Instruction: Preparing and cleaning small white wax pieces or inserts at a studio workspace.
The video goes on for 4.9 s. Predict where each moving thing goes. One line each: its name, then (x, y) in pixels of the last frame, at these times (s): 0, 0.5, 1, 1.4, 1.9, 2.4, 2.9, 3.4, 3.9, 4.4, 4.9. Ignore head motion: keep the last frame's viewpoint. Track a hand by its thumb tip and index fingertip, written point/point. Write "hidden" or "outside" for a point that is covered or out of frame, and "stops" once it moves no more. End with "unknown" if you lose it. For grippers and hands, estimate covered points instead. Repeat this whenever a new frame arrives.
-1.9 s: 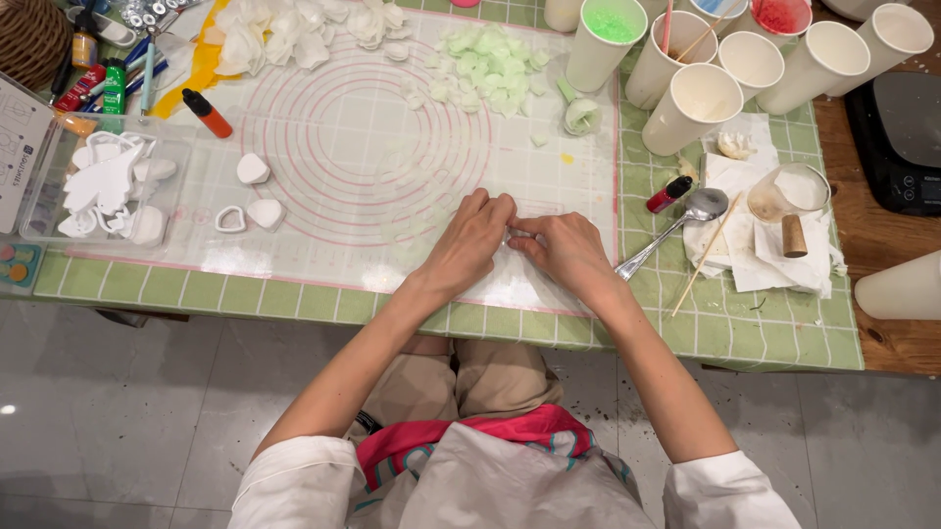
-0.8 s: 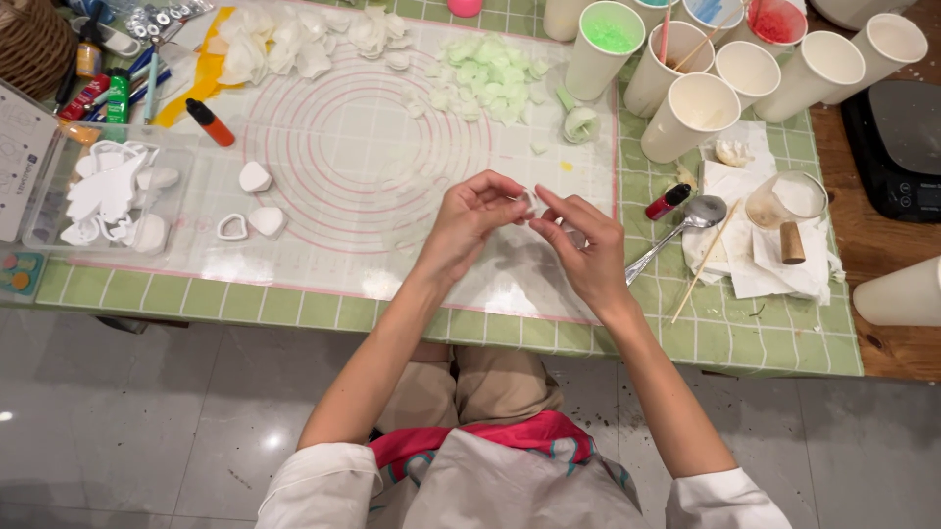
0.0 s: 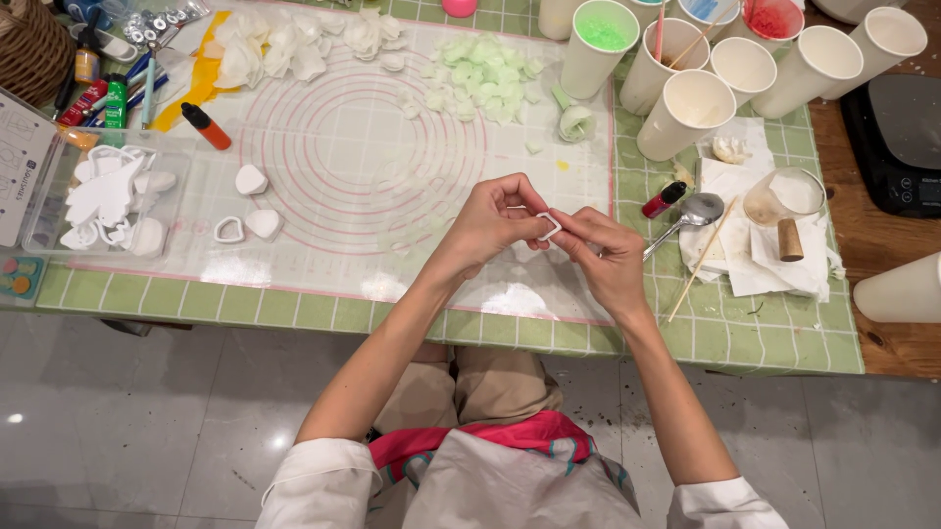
small white petal-shaped cutter: (547, 226) (542, 225) (529, 244) (533, 252) (538, 261) stops
white petal mold, first half: hidden hidden (569, 230) (569, 230) (569, 230) (569, 230) (569, 230) (595, 231) (581, 228) (578, 223) (593, 216)
thin pale green wax petal: (547, 226) (552, 225) hidden hidden hidden hidden hidden hidden (578, 225) (578, 222) (593, 214)
left hand: (548, 222)/(539, 215) (545, 216)/(537, 211) (523, 240)/(530, 234) (522, 253)/(533, 246) (569, 223)/(565, 210) (562, 214)/(560, 211) (542, 182)/(540, 205) (561, 195)/(556, 197) (573, 221)/(563, 222) (572, 217)/(562, 217) (561, 208)/(556, 202)
right hand: (555, 238)/(553, 212) (558, 237)/(550, 237) (592, 218)/(585, 221) (592, 216)/(583, 223) (594, 219)/(588, 229) (588, 221)/(579, 225) (587, 221)/(580, 223) (618, 211)/(584, 193) (602, 218)/(580, 215) (594, 220)/(584, 206) (607, 214)/(594, 197)

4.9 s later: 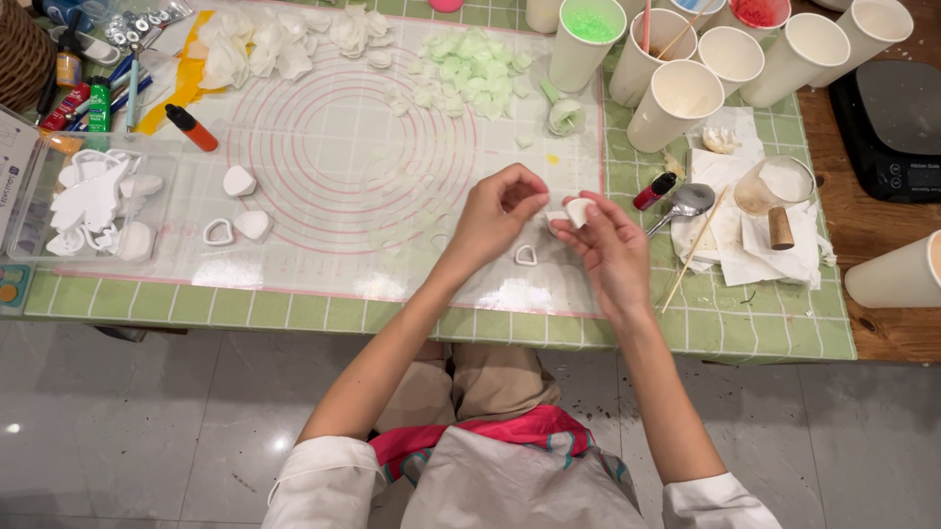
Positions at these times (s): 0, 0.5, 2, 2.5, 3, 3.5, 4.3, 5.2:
white petal mold, first half: (579, 212) (604, 207) (599, 223) (588, 237) (583, 229) (586, 223) (581, 224) (584, 206)
white petal mold, second half: (556, 220) (555, 212) (602, 211) (591, 226) (584, 220) (587, 216) (582, 217) (586, 197)
thin pale green wax petal: (579, 210) (604, 204) hidden hidden hidden hidden hidden hidden
left hand: (548, 205)/(543, 199) (559, 228)/(565, 195) (598, 244)/(585, 191) (599, 255)/(586, 225) (588, 231)/(585, 214) (597, 232)/(585, 225) (593, 231)/(582, 220) (571, 194)/(585, 198)
right hand: (593, 210)/(580, 193) (630, 205)/(608, 190) (602, 235)/(601, 192) (594, 249)/(595, 203) (585, 244)/(581, 186) (617, 221)/(586, 192) (612, 216)/(582, 196) (575, 212)/(582, 175)

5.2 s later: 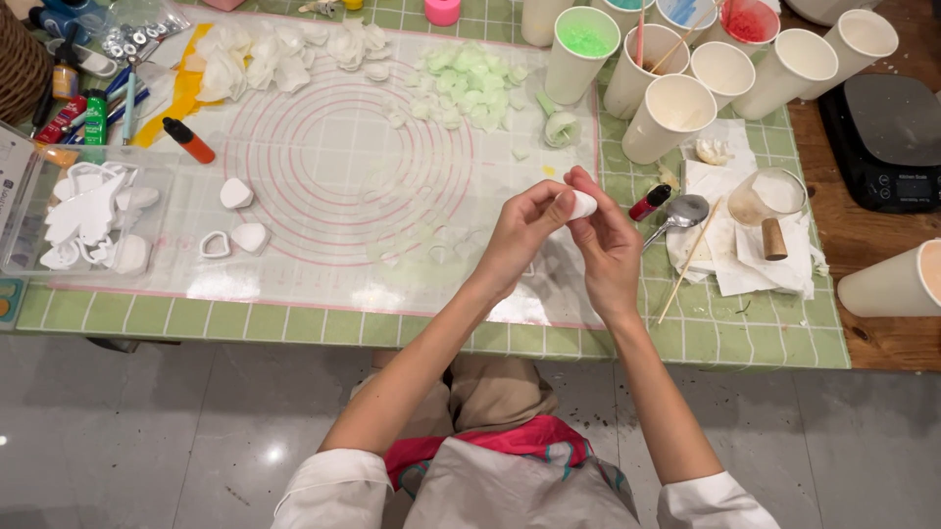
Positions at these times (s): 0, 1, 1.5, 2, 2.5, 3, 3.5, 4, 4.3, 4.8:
small white petal-shaped cutter: hidden hidden (524, 265) (524, 265) (524, 265) (524, 265) (524, 265) (527, 265) (482, 266) (402, 268)
white petal mold, first half: (581, 210) (603, 229) (552, 241) stops
white petal mold, second half: (582, 201) (558, 232) hidden hidden hidden hidden hidden hidden hidden hidden
left hand: (567, 199)/(582, 202) (596, 224)/(598, 211) (563, 198)/(557, 202) (570, 207)/(564, 211) (570, 210)/(560, 213) (556, 199)/(550, 198) (490, 142)/(490, 135) (530, 278)/(536, 257) (418, 260)/(408, 219) (412, 283)/(406, 240)
right hand: (571, 216)/(578, 179) (602, 236)/(604, 227) (604, 228)/(605, 238) (581, 225)/(584, 216) (579, 217)/(585, 208) (577, 223)/(586, 198) (583, 240)/(581, 227) (562, 239)/(561, 227) (532, 252)/(527, 239) (433, 275)/(423, 256)

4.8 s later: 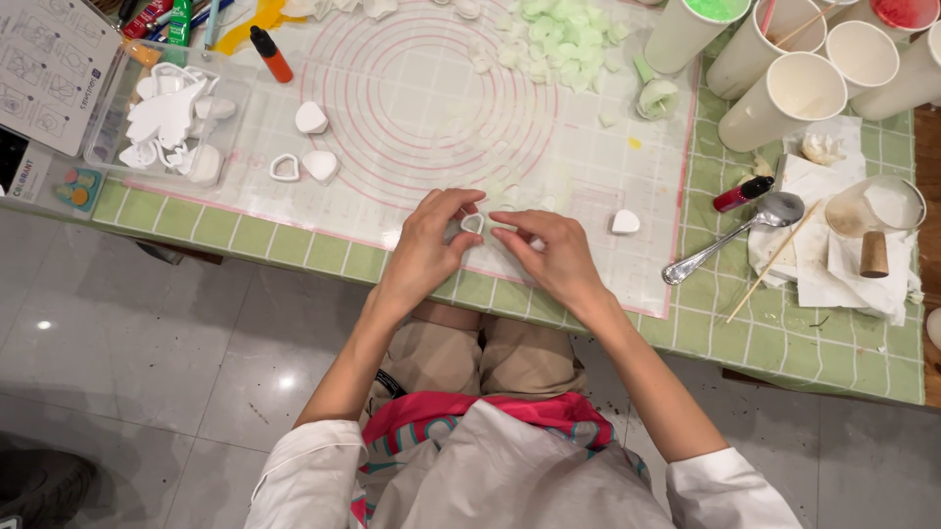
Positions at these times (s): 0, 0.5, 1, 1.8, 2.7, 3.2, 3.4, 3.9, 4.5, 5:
small white petal-shaped cutter: (472, 223) (472, 227) (474, 227) (474, 226) (473, 224) (475, 226) (474, 228) (472, 230) (472, 230) (461, 202)
left hand: (476, 241)/(480, 195) (476, 246)/(475, 201) (468, 240)/(466, 223) (470, 236)/(465, 229) (481, 241)/(467, 212) (481, 239)/(474, 217) (480, 239)/(472, 218) (466, 251)/(476, 221) (466, 244)/(466, 236) (465, 211)/(472, 198)
right hand: (500, 236)/(493, 215) (483, 239)/(483, 220) (476, 234)/(481, 229) (479, 240)/(482, 231) (500, 242)/(497, 215) stops

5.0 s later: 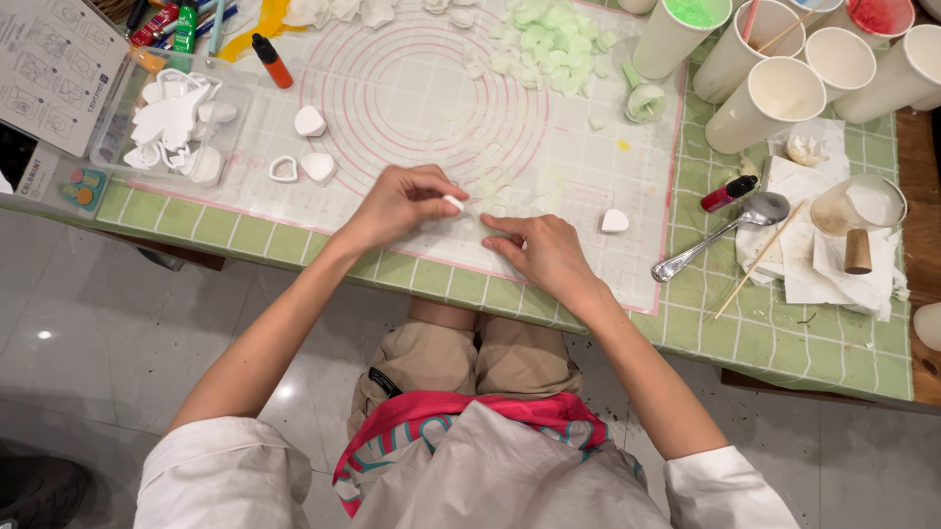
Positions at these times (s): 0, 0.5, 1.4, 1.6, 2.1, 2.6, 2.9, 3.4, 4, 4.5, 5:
small white petal-shaped cutter: (453, 203) (452, 210) (459, 213) (458, 214) (456, 191) (562, 202) (589, 219) (595, 226) (605, 225) (579, 244) (582, 250)
thin pale green wax petal: hidden hidden hidden hidden hidden (560, 202) (586, 220) (593, 227) (606, 226) (614, 217) (622, 208)
left hand: (457, 212)/(464, 199) (453, 220)/(452, 211) (456, 217)/(466, 205) (453, 217)/(462, 205) (458, 195)/(461, 177) (556, 202)/(565, 188) (587, 214)/(589, 205) (595, 224)/(596, 214) (593, 220)/(602, 212) (571, 237)/(590, 231) (616, 205)/(616, 204)
right hand: (488, 243)/(485, 220) (488, 244)/(486, 217) (460, 238)/(466, 223) (457, 235)/(465, 216) (465, 228)/(467, 204) (574, 210)/(574, 186) (596, 224)/(596, 202) (601, 234)/(603, 214) (614, 224)/(604, 227) (645, 206)/(634, 208) (630, 207)/(620, 211)

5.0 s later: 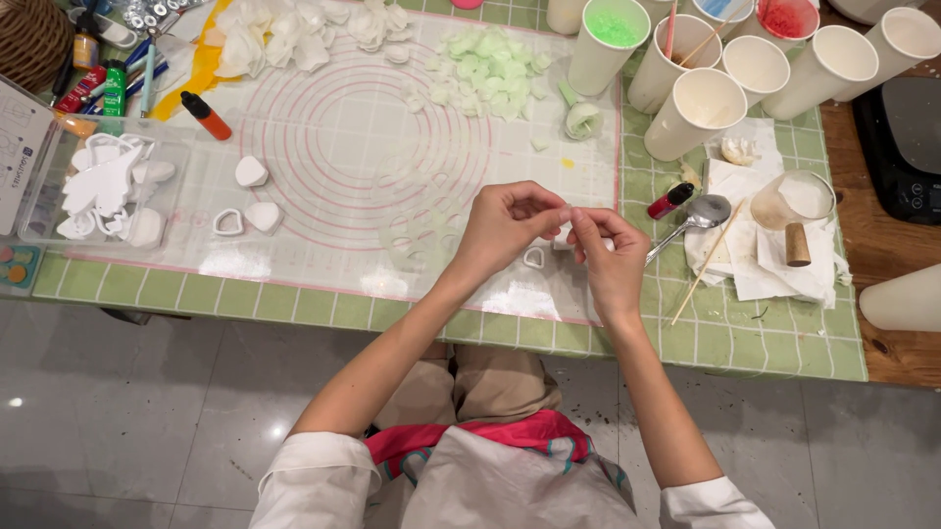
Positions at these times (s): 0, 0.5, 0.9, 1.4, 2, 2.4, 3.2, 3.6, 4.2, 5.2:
white petal mold, first half: (562, 235) (564, 227) (554, 223) (555, 229) (566, 220) (588, 216) (631, 201) (627, 207) (621, 216) (604, 214)
white petal mold, second half: hidden hidden hidden hidden (564, 243) (564, 243) (604, 188) (620, 202) (621, 206) (602, 207)
thin pale green wax petal: (569, 215) (566, 215) (560, 219) (558, 225) (567, 218) (589, 213) (629, 200) hidden hidden hidden
left hand: (562, 213)/(562, 211) (547, 214)/(551, 211) (549, 216)/(555, 210) (552, 225)/(552, 214) (565, 206)/(564, 202) (587, 202)/(591, 195) (606, 205)/(604, 170) (615, 216)/(623, 181) (626, 233)/(628, 184) (600, 210)/(607, 196)
right hand: (576, 213)/(568, 217) (585, 210)/(566, 209) (580, 215)/(555, 203) (572, 219)/(556, 206) (587, 212)/(568, 196) (606, 210)/(590, 193) (655, 205)/(635, 185) (651, 206)/(620, 186) (625, 227)/(620, 196) (602, 218)/(605, 200)

